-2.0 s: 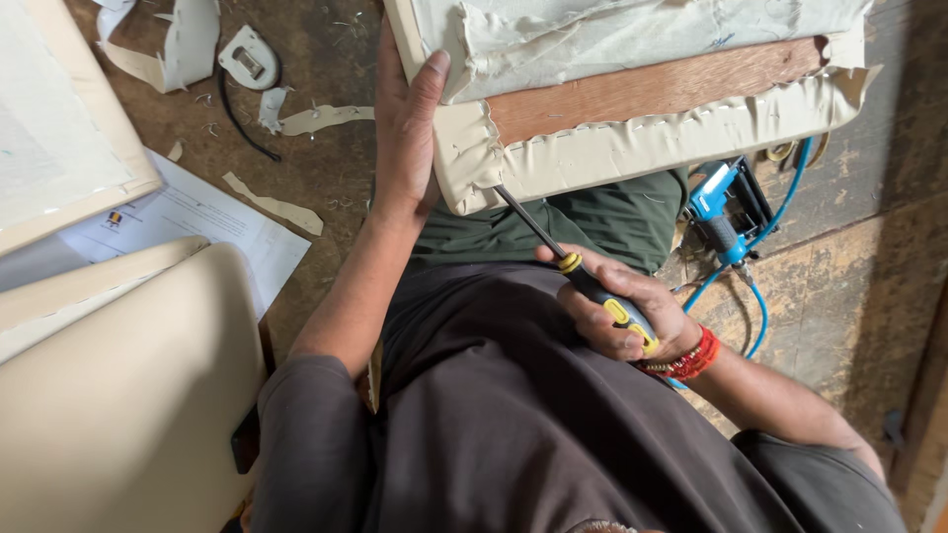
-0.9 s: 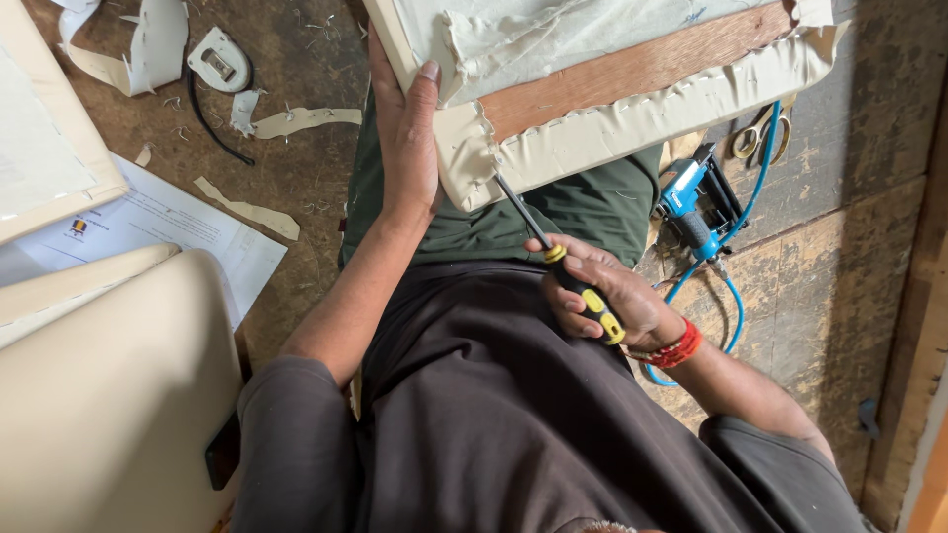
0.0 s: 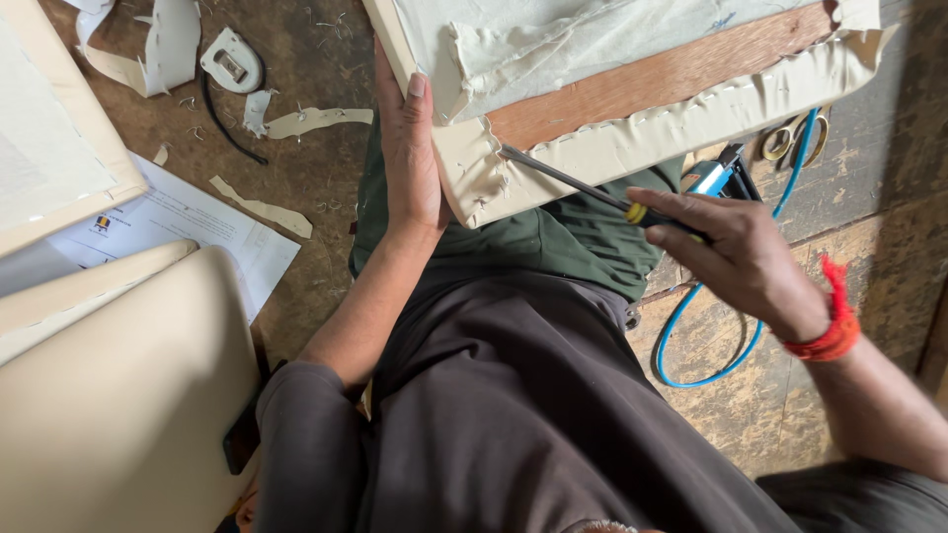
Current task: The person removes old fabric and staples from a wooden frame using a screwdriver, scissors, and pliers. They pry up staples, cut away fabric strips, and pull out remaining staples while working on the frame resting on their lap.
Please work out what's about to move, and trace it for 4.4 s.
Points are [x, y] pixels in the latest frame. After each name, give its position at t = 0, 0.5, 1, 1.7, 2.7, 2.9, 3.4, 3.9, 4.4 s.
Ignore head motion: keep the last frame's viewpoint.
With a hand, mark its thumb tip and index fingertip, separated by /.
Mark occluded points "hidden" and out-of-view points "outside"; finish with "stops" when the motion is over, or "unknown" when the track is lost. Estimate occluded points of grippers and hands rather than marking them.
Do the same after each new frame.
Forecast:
black and yellow screwdriver: [634, 212] [656, 176] [648, 176] [623, 197] [613, 255] [591, 247] [552, 241] [545, 260] [551, 267]
wooden frame with cream upholstery: [615, 74] [618, 71] [621, 75] [614, 66] [617, 55] [630, 48] outside outside [637, 37]
left hand: [415, 87]/[385, 31] [381, 94]/[390, 38] [389, 98]/[412, 64] [394, 93]/[402, 52] [484, 169]/[477, 150] [480, 166]/[480, 150] [404, 82]/[365, 15] [399, 70]/[366, 1] [522, 179]/[461, 139]
right hand: [649, 240]/[637, 189] [686, 210]/[662, 163] [669, 198]/[647, 164] [630, 199]/[666, 242] [624, 262]/[632, 288] [603, 257]/[590, 276] [587, 256]/[543, 221] [560, 292]/[503, 237] [550, 353]/[530, 291]

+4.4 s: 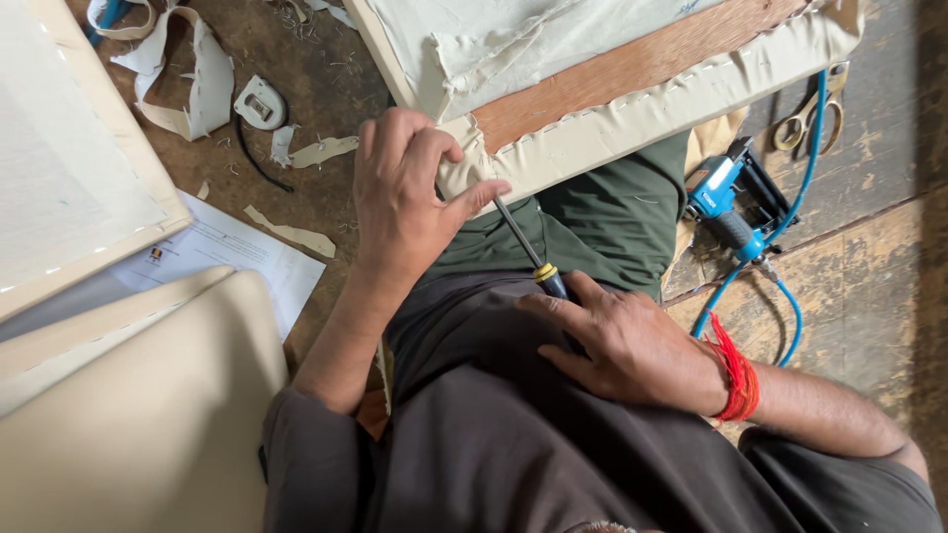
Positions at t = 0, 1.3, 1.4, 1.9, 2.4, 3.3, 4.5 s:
black and yellow screwdriver: [545, 272] [588, 273] [596, 254] [565, 213] [580, 216] [592, 240] [601, 259]
wooden frame with cream upholstery: [600, 52] [570, 82] [571, 85] [571, 79] [571, 72] [578, 65] [592, 62]
left hand: [509, 191]/[448, 159] [476, 174]/[459, 175] [475, 173]/[460, 175] [467, 171]/[454, 177] [470, 155]/[450, 156] [496, 196]/[450, 165] [476, 202]/[459, 174]
right hand: [549, 356]/[525, 296] [615, 299]/[586, 259] [620, 272]/[593, 260] [579, 227]/[565, 205] [593, 243]/[577, 209] [595, 275]/[600, 233] [608, 292]/[596, 247]

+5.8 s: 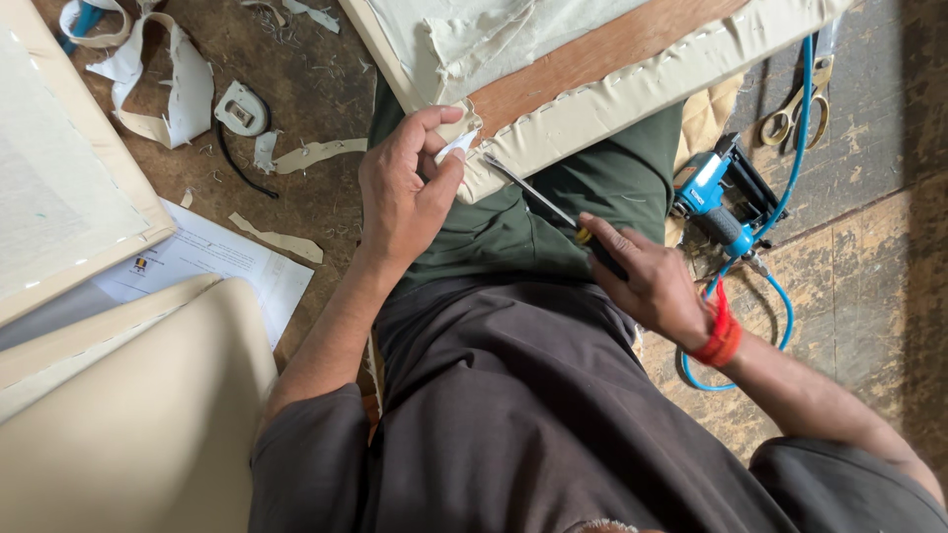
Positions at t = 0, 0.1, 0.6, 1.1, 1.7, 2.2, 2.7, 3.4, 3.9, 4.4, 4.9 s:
black and yellow screwdriver: [581, 231] [588, 204] [567, 242] [605, 225] [608, 213] [610, 212] [619, 197] [623, 160] [606, 202] [598, 205] [576, 216]
wooden frame with cream upholstery: [570, 37] [562, 35] [577, 32] [571, 29] [560, 43] [559, 47] [554, 50] [553, 49] [555, 47] [556, 44] [553, 38]
left hand: [458, 152]/[456, 114] [458, 151]/[460, 113] [514, 184]/[504, 163] [486, 147]/[464, 147] [475, 138]/[453, 146] [475, 138]/[456, 144] [475, 139]/[454, 147] [472, 140]/[462, 135] [472, 140]/[460, 137] [469, 142]/[455, 137] [475, 171]/[446, 94]
right hand: [593, 261]/[588, 213] [603, 220]/[590, 181] [579, 270]/[575, 222] [635, 249]/[609, 206] [625, 254]/[613, 204] [636, 247]/[621, 200] [650, 226]/[627, 184] [641, 188]/[626, 146] [615, 194]/[593, 211] [603, 223]/[623, 228] [591, 217]/[573, 250]

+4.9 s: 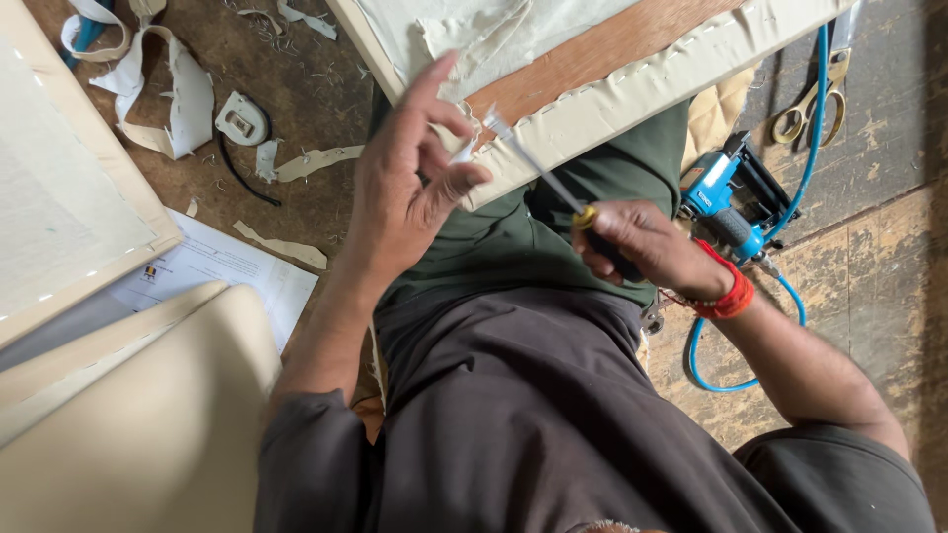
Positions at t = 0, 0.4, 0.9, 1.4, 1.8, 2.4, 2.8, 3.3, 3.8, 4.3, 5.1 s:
black and yellow screwdriver: [584, 216] [616, 219] [587, 225] [589, 214] [598, 225] [599, 156] [603, 169] [574, 218] [572, 221] [561, 234] [560, 226]
left hand: [481, 173]/[451, 95] [398, 111]/[359, 67] [469, 139]/[461, 141] [472, 143]/[461, 139] [474, 136]/[462, 136] [477, 146]/[464, 143] [462, 141]/[438, 125] [482, 146]/[458, 121] [469, 132]/[455, 141] [466, 130]/[453, 133] [471, 136]/[461, 114]
right hand: [599, 217]/[581, 250] [619, 236]/[595, 225] [606, 244]/[580, 209] [602, 249]/[586, 188] [612, 247]/[589, 202] [635, 185]/[597, 141] [620, 203]/[602, 156] [582, 251]/[586, 205] [584, 251]/[578, 204] [590, 238]/[548, 242] [575, 227]/[556, 256]

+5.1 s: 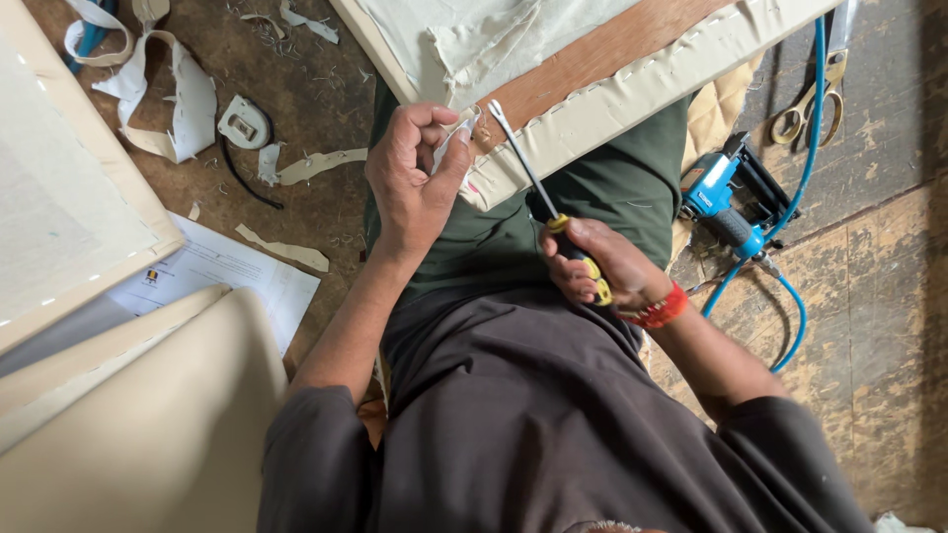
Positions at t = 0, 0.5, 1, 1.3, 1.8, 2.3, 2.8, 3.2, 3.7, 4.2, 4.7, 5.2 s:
black and yellow screwdriver: [557, 222] [586, 211] [591, 202] [596, 204] [590, 185] [586, 197] [573, 186] [574, 175] [591, 199] [593, 203] [600, 203] [604, 228]
wooden frame with cream upholstery: [563, 37] [560, 36] [553, 37] [550, 39] [547, 40] [550, 39] [546, 33] [542, 29] [546, 23] [553, 33] stops
left hand: [464, 136]/[453, 114] [460, 131]/[471, 103] [457, 130]/[476, 118] [458, 132]/[475, 115] [455, 132]/[473, 117] [460, 134]/[460, 106] [447, 136]/[468, 100] [447, 134]/[455, 83] [476, 152]/[478, 101] [363, 72]/[344, 55] [372, 88]/[384, 86] [445, 153]/[431, 141]
right hand: [572, 222]/[555, 252] [605, 204]/[583, 238] [611, 195]/[592, 232] [613, 195]/[598, 234] [608, 179]/[591, 219] [597, 235]/[580, 181] [586, 212]/[571, 158] [590, 210]/[568, 166] [598, 236]/[586, 180] [595, 248]/[586, 184] [610, 243]/[601, 186] [610, 274]/[604, 210]

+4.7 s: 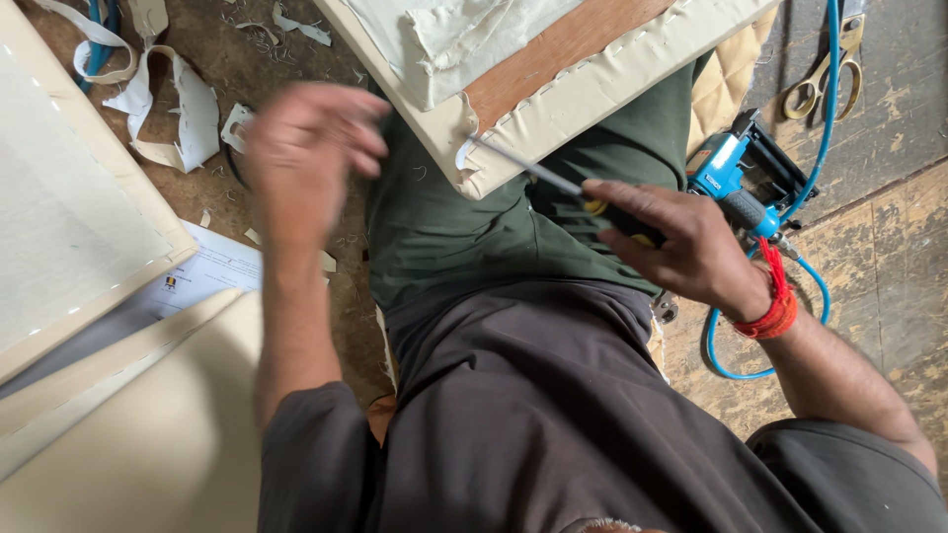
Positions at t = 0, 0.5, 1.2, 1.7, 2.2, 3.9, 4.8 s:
black and yellow screwdriver: [592, 200] [600, 223] [566, 245] [554, 229] [541, 227] [762, 250] [756, 284]
wooden frame with cream upholstery: [541, 30] [535, 29] [520, 35] [514, 40] [513, 37] [578, 125] [623, 80]
left hand: [352, 91]/[365, 89] [433, 153]/[418, 142] [439, 163]/[428, 145] [416, 164]/[399, 155] [414, 166]/[404, 152] [497, 162]/[500, 140] [624, 260]/[653, 248]
right hand: [604, 240]/[592, 183] [606, 271]/[599, 205] [597, 276]/[573, 228] [604, 257]/[567, 212] [584, 252]/[550, 209] [706, 270]/[710, 253] [679, 245]/[680, 239]

